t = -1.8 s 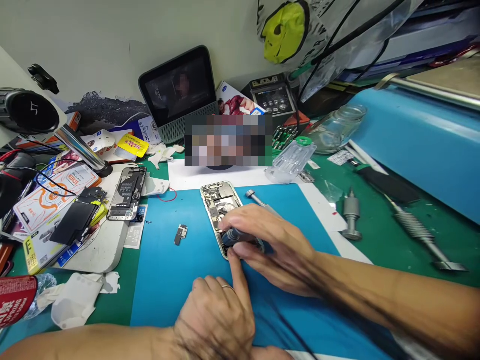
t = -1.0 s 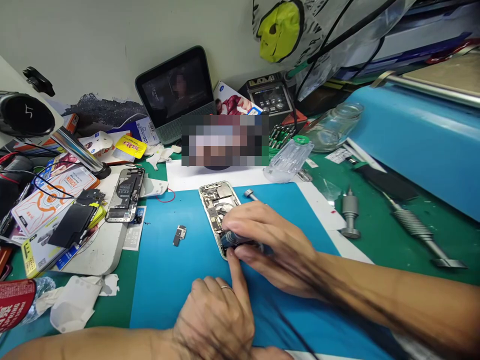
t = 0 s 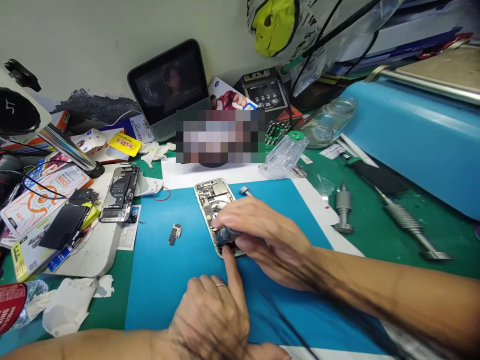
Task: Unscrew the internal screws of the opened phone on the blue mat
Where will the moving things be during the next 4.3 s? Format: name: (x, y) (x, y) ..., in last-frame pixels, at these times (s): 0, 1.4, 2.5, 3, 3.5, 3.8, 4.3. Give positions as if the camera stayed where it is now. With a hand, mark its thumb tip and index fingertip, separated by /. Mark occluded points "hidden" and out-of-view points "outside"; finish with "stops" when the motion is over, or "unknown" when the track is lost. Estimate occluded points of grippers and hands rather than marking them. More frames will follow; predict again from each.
dark gray precision screwdriver: (227, 235) (220, 239) (227, 235) (242, 221) (266, 206) (274, 200) hidden
silver ribbed precision screwdriver: (255, 200) (255, 200) (255, 200) (255, 200) (255, 200) (255, 200) (273, 210)
left hand: outside/(225, 260) (290, 358)/(229, 255) (290, 357)/(227, 261) (289, 358)/(228, 254) (285, 353)/(229, 251) (282, 349)/(229, 250) (280, 350)/(228, 249)
right hand: (243, 244)/(220, 225) (232, 242)/(208, 235) (226, 240)/(218, 225) (238, 232)/(240, 193) unknown

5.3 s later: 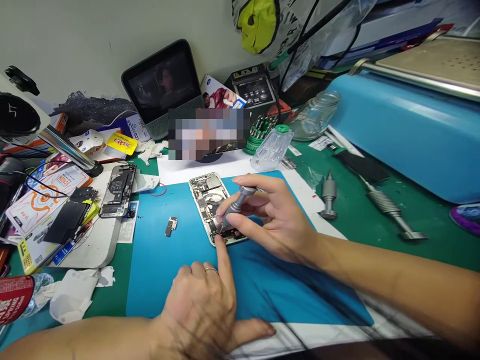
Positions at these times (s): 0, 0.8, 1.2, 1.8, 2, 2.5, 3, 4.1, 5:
silver ribbed precision screwdriver: (235, 207) (233, 208) (233, 206) (238, 202) (242, 198) stops
left hand: (268, 334)/(220, 242) (211, 234)/(209, 228) (203, 231)/(211, 229) (215, 234)/(217, 230) (220, 230)/(217, 230) (217, 226)/(217, 228) stops
right hand: (231, 217)/(234, 187) (230, 220)/(232, 188) (230, 216)/(232, 187) (234, 210)/(242, 180) (238, 207)/(252, 175) (237, 205)/(251, 175) (238, 205)/(251, 176) (240, 204)/(256, 176) (239, 206)/(252, 175)

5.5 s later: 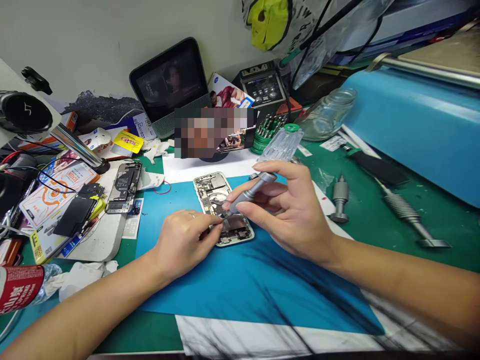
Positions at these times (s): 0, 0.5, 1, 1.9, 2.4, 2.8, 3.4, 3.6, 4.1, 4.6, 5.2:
silver ribbed precision screwdriver: (246, 196) (244, 198) (246, 195) (247, 194) (245, 195) (245, 193) (245, 194) (246, 193) (254, 198) (240, 218) (234, 222)
left hand: (220, 224)/(223, 225) (219, 223)/(222, 224) (218, 224)/(221, 224) (218, 223)/(220, 225) (218, 224)/(221, 225) (219, 224)/(220, 223) (221, 227)/(221, 225) (216, 224)/(218, 220) (218, 230)/(220, 215) (213, 227)/(210, 224) (214, 227)/(209, 230)
right hand: (241, 207)/(255, 172) (238, 209)/(249, 175) (239, 207)/(251, 173) (241, 207)/(254, 171) (240, 207)/(250, 172) (239, 206)/(250, 172) (239, 207)/(251, 172) (242, 205)/(252, 168) (247, 212)/(266, 166) (237, 231)/(246, 195) (234, 238)/(238, 206)

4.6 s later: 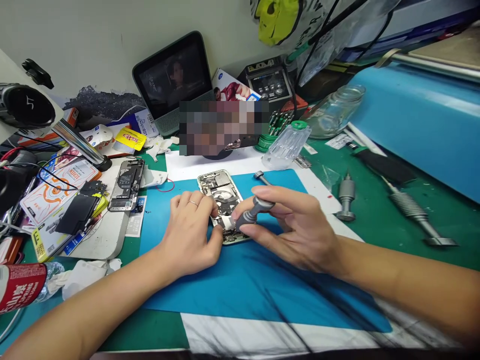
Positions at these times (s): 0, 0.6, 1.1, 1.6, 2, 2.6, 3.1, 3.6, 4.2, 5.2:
silver ribbed precision screwdriver: (250, 215) (243, 219) (240, 222) (240, 221) (243, 215) (256, 190) stops
left hand: (219, 225)/(215, 221) (219, 225)/(215, 228) (219, 225)/(216, 228) (218, 224)/(216, 229) (217, 224)/(216, 227) (233, 226)/(231, 224) (231, 224)/(229, 227) (232, 224)/(230, 226) (231, 223)/(230, 226) (217, 223)/(218, 221)
right hand: (245, 228)/(259, 191) (242, 235)/(250, 202) (241, 236)/(245, 206) (242, 234)/(245, 207) (243, 230)/(243, 195) (253, 201)/(264, 160) (253, 201)/(262, 162) (253, 202)/(262, 163) (251, 201)/(258, 164) (250, 200)/(258, 162)

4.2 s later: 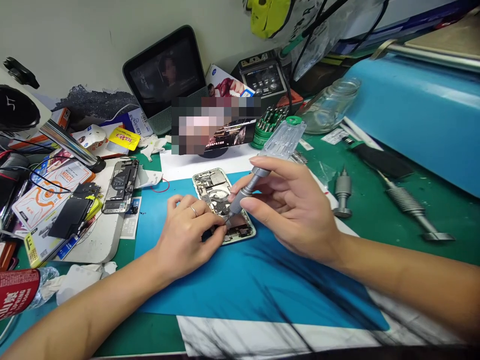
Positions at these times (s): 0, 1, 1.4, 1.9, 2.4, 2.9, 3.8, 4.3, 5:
silver ribbed precision screwdriver: (245, 192) (247, 189) (239, 215) (235, 216) (233, 222) (230, 225) (225, 229) (227, 228) (225, 231)
left hand: (226, 225)/(224, 227) (211, 225)/(212, 223) (217, 224)/(208, 219) (218, 224)/(210, 221) (217, 225)/(209, 221) (215, 225)/(209, 222) stops
right hand: (243, 203)/(249, 165) (243, 202)/(248, 163) (241, 227)/(240, 195) (237, 230)/(232, 195) (237, 236)/(236, 206) (235, 236)/(223, 210) (235, 235)/(218, 221) stops

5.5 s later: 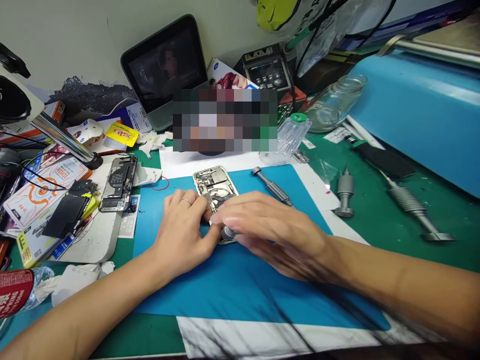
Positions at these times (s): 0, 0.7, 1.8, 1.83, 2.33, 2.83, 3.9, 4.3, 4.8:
silver ribbed precision screwdriver: (229, 232) (225, 237) (225, 235) (225, 235) (225, 239) (256, 277) (253, 200) (252, 181) (241, 186)
left hand: (216, 220)/(208, 225) (216, 220)/(207, 226) (214, 221)/(208, 224) (213, 221)/(208, 224) (215, 219)/(207, 225) (216, 216)/(212, 223) (219, 218)/(215, 223) (235, 245)/(234, 244) (283, 327)/(311, 310)
right hand: (240, 239)/(220, 227) (235, 239)/(216, 235) (235, 235)/(217, 232) (235, 235)/(217, 233) (228, 240)/(220, 236) (246, 283)/(233, 266) unknown

